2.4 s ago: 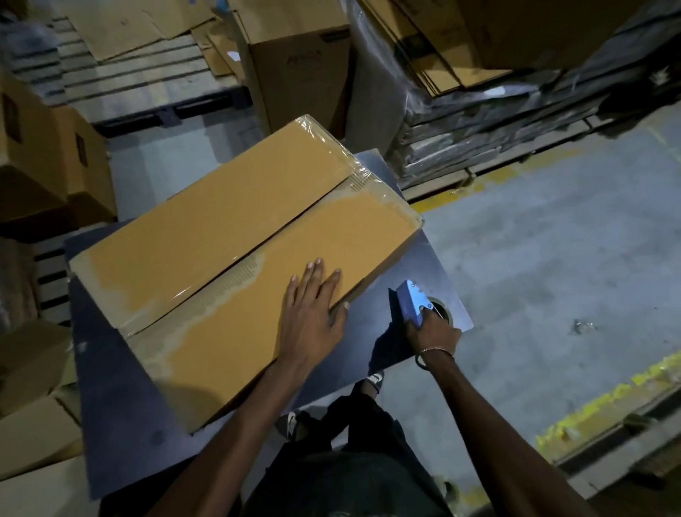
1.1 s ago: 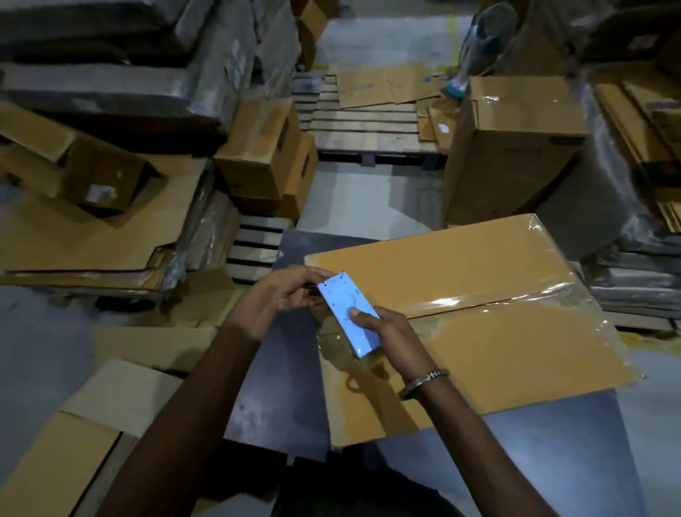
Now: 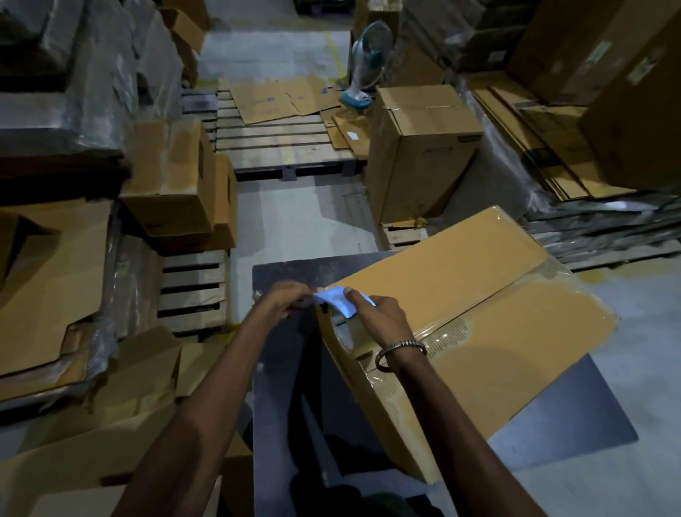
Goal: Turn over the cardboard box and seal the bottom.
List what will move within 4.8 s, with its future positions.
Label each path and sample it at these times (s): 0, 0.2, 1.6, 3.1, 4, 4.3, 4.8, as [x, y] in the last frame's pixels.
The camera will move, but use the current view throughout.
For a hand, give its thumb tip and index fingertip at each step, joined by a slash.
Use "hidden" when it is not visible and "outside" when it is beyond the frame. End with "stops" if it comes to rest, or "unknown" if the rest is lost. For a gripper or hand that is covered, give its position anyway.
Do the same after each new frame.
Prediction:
tan cardboard box with taped edges: [463, 325] [463, 325] [468, 326] [481, 346] stops
blue tape dispenser: [345, 313] [346, 313] [423, 448] outside [489, 496] [527, 431] [526, 437]
left hand: [316, 293]/[311, 296] [324, 287]/[321, 288] [351, 309]/[331, 280] [452, 397]/[418, 356] [455, 399]/[416, 358] [454, 398]/[414, 359] [439, 443]/[399, 408]
right hand: [349, 287]/[355, 317] [344, 287]/[357, 317] [428, 446]/[470, 480] outside [508, 499]/outside [524, 448]/[531, 463] [536, 457]/[533, 451]

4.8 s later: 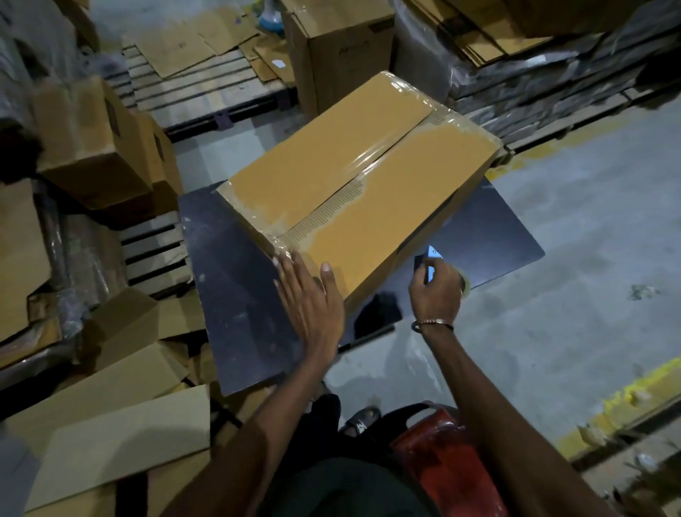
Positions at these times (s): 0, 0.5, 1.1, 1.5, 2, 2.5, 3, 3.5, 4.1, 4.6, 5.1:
left hand: [323, 265]/[290, 250] [327, 275]/[315, 279] [315, 249]/[279, 272] [278, 227]/[282, 244] [245, 193]/[232, 200] [226, 174]/[238, 183] [223, 171]/[231, 183] [311, 187]/[281, 157] [319, 192]/[282, 165] [317, 200]/[295, 186] [364, 198]/[340, 185]
right hand: [426, 269]/[426, 267] [356, 252]/[353, 234] [352, 236]/[356, 237] [340, 227]/[351, 221] [331, 229]/[349, 215] [314, 217]/[335, 199] [354, 213]/[387, 203] [344, 189]/[364, 172] [345, 193]/[356, 170] [380, 163]/[383, 143] [380, 169]/[374, 143]

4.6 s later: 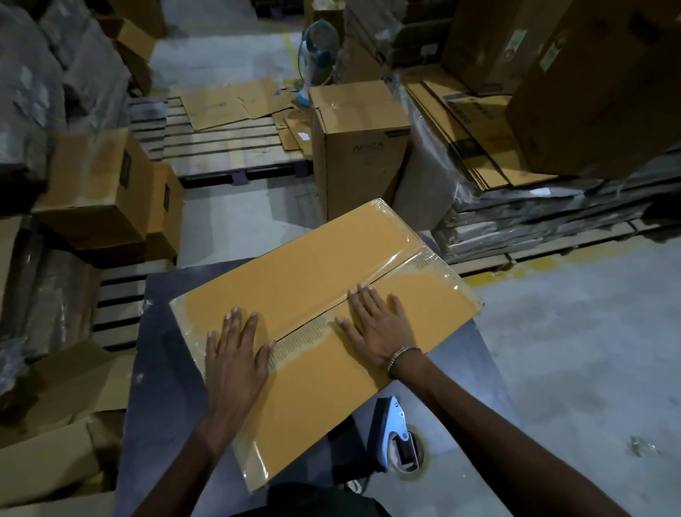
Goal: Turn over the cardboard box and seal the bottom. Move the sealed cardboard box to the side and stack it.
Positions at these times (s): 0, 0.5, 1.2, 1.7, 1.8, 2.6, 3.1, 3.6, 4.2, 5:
tan cardboard box with taped edges: [325, 320] [331, 317] [329, 318] [308, 298] [323, 283] outside outside [640, 387] [633, 389] outside
left hand: [267, 342]/[250, 317] [316, 354]/[298, 325] [267, 376]/[232, 361] [203, 313]/[189, 318] [215, 292]/[199, 291] [607, 274]/[581, 256] [654, 322]/[634, 308] [566, 340]/[561, 329] [550, 358]/[546, 347] [525, 419]/[536, 412]
right hand: [341, 318]/[354, 286] [340, 324]/[343, 288] [415, 264]/[436, 249] [407, 236]/[452, 243] [430, 230]/[475, 241] outside outside [655, 447]/[653, 470] [631, 449]/[640, 460] [576, 381]/[573, 378]

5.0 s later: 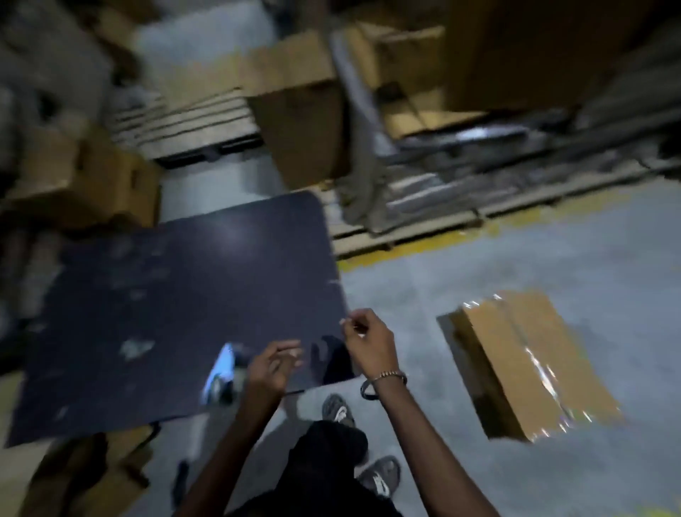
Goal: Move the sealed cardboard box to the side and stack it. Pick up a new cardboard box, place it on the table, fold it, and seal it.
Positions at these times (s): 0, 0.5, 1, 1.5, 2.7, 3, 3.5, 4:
cardboard box with barcode on flap: outside outside outside outside outside outside [85, 308] [102, 310]
left hand: [291, 361]/[300, 354] [79, 461]/[82, 454] outside outside outside outside [5, 355]/[10, 364] outside/[9, 397]
right hand: [343, 325]/[347, 322] [98, 405]/[110, 405] outside outside outside outside [136, 255]/[148, 248] [106, 317]/[141, 305]

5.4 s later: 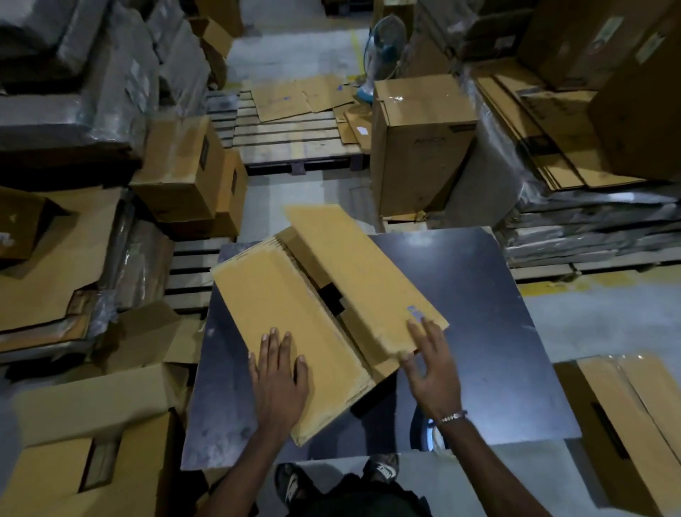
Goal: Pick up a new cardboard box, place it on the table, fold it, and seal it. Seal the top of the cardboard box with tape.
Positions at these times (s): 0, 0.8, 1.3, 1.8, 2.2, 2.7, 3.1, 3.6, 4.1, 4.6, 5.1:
blue tape dispenser: [433, 437] [443, 420] [445, 401] [382, 321] [394, 313] [382, 284] [345, 274] [315, 274] [298, 277] stops
cardboard box with barcode on flap: [325, 314] [316, 304] [315, 308] [320, 312] [326, 317] [346, 331] [345, 324] stops
left hand: [298, 359]/[286, 338] [370, 355]/[371, 328] [311, 324]/[300, 305] [285, 271]/[246, 256] [281, 281]/[229, 264] [289, 295]/[267, 287] [314, 260]/[325, 274] [282, 269]/[284, 271] [254, 260]/[255, 264] [250, 274]/[250, 281] [260, 269]/[262, 273]
right hand: [402, 350]/[407, 323] [426, 430]/[439, 434] [429, 408]/[440, 426] [385, 347]/[388, 337] [396, 350]/[397, 327] [390, 299]/[387, 294] [358, 282]/[361, 288] [331, 279]/[339, 289] [318, 274]/[324, 279] [308, 271]/[320, 290] [301, 272]/[327, 289]

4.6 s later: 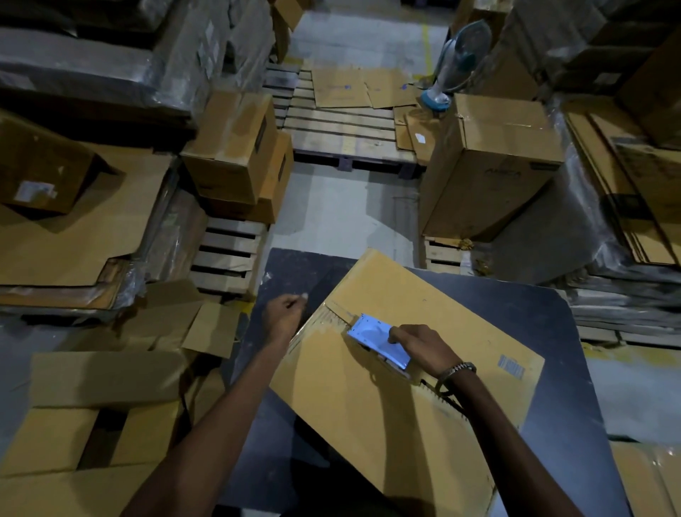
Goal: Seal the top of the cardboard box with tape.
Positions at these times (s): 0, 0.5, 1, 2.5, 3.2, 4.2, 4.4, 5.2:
blue tape dispenser: [380, 342] [380, 341] [421, 373] [457, 405] [500, 436] [556, 477] [549, 472] [511, 458]
cardboard box with barcode on flap: [406, 382] [406, 382] [406, 382] [406, 382] [406, 382] [406, 382] [400, 372] [377, 352]
left hand: [307, 299]/[306, 306] [322, 300]/[322, 303] [322, 301]/[320, 296] [409, 365]/[385, 327] [469, 442]/[455, 391] [525, 499]/[502, 420] [493, 464]/[484, 405] [460, 436]/[449, 382]
right hand: [392, 332]/[395, 349] [377, 323]/[403, 350] [420, 360]/[446, 388] [451, 387]/[483, 410] [498, 414]/[517, 427] [555, 459]/[593, 496] [553, 456]/[576, 485] [507, 443]/[538, 476]

